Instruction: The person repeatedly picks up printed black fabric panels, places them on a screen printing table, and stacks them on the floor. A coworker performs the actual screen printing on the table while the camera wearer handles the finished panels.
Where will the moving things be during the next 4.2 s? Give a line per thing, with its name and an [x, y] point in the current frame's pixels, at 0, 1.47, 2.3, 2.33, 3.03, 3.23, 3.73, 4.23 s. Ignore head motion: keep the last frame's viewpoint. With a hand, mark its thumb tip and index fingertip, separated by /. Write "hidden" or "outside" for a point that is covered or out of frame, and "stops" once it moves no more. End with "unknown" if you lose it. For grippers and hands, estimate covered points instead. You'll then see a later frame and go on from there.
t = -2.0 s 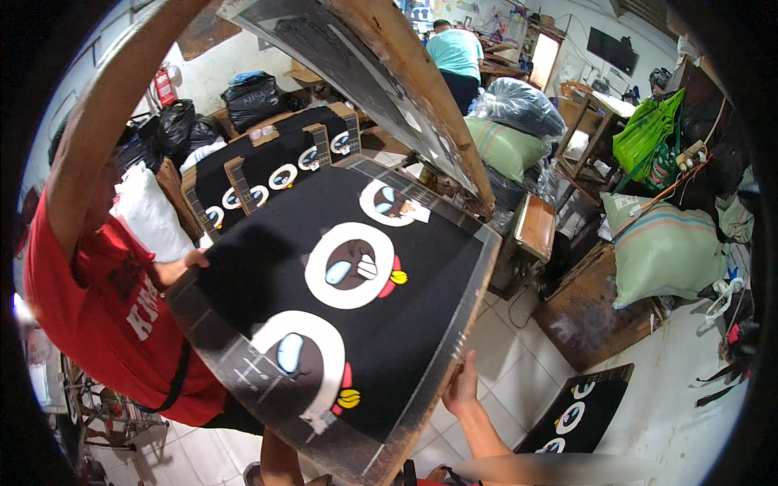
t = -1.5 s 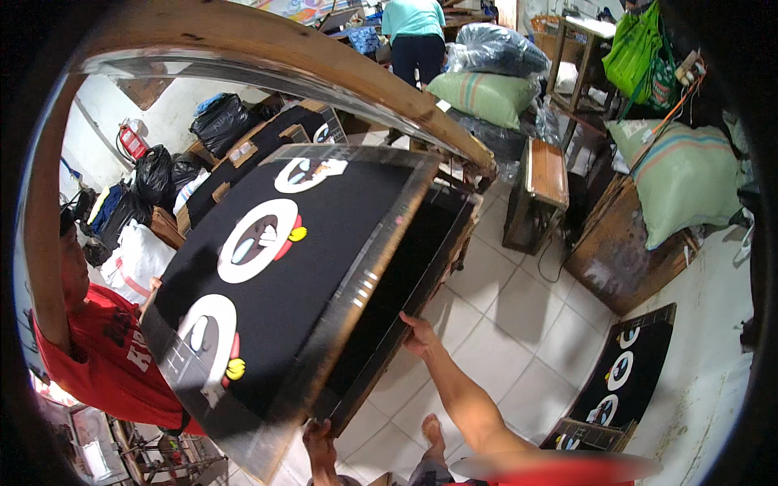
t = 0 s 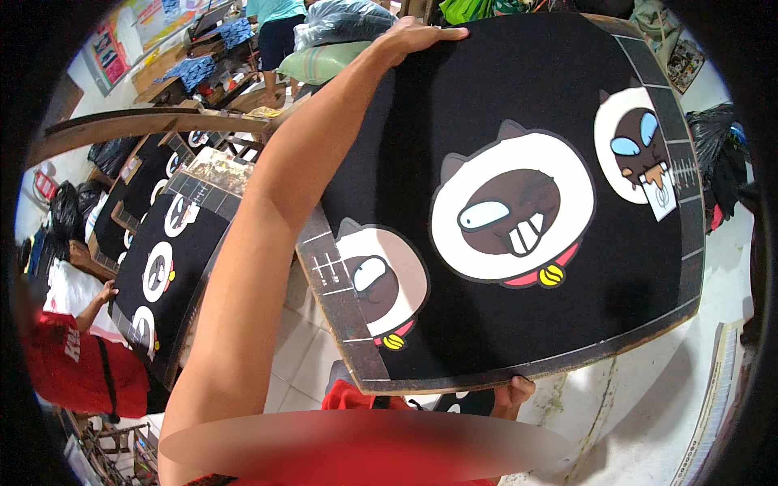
board with black cat-print fabric panel: [511, 213] [437, 303] [498, 320] [497, 319] [505, 307] [505, 308] [504, 307] [513, 303]
left hand: [464, 36]/[431, 33] [424, 300]/[432, 278] [339, 388]/[331, 387] [342, 390]/[334, 390] [336, 379]/[331, 381] [337, 379]/[331, 381] [332, 381]/[328, 383] [347, 357]/[343, 359]
right hand: [516, 383]/[521, 352] [462, 325]/[468, 323] [516, 323]/[522, 322] [518, 321]/[523, 321] [520, 310]/[526, 310] [519, 312]/[525, 311] [518, 312]/[525, 311] [503, 333]/[513, 333]

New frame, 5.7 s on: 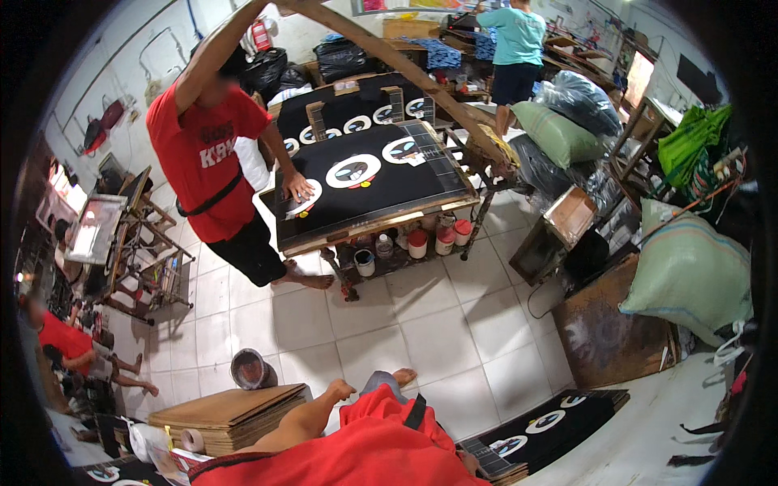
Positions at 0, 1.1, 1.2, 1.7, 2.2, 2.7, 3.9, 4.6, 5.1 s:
left hand: [356, 392]/[350, 395] [370, 390]/[366, 394] [362, 363]/[359, 368] [369, 302]/[362, 296] [374, 359]/[368, 361] [410, 362]/[407, 360] [398, 372]/[393, 372] [394, 375]/[391, 373] [393, 378]/[394, 375]
right hand: [460, 454]/[459, 457] [471, 443]/[468, 445] [473, 442]/[470, 443] [470, 430]/[468, 433] [471, 416]/[469, 417] [479, 412]/[478, 411] [485, 406]/[484, 406] [483, 399]/[482, 399] [482, 407]/[480, 407]

